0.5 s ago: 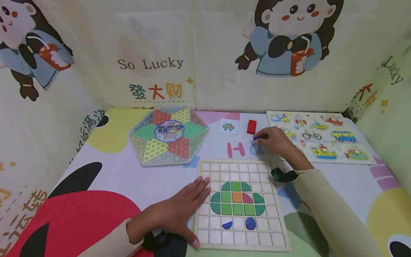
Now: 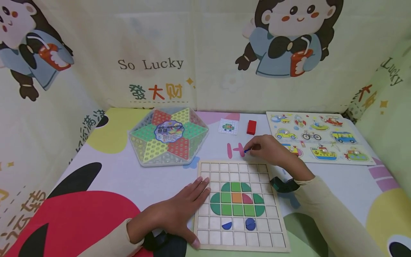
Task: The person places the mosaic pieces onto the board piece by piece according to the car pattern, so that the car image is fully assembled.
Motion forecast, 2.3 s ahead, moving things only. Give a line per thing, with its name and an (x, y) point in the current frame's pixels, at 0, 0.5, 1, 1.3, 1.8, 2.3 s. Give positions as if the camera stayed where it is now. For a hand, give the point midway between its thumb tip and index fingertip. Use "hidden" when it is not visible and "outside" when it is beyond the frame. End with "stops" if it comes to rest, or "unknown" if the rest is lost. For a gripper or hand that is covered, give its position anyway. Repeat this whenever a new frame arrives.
blue semicircle mosaic piece: (247, 150) (238, 164) (231, 182) (228, 190) (222, 215) (226, 223)
right hand: (246, 152) (238, 167) (230, 185) (228, 194) (222, 219) (223, 225)

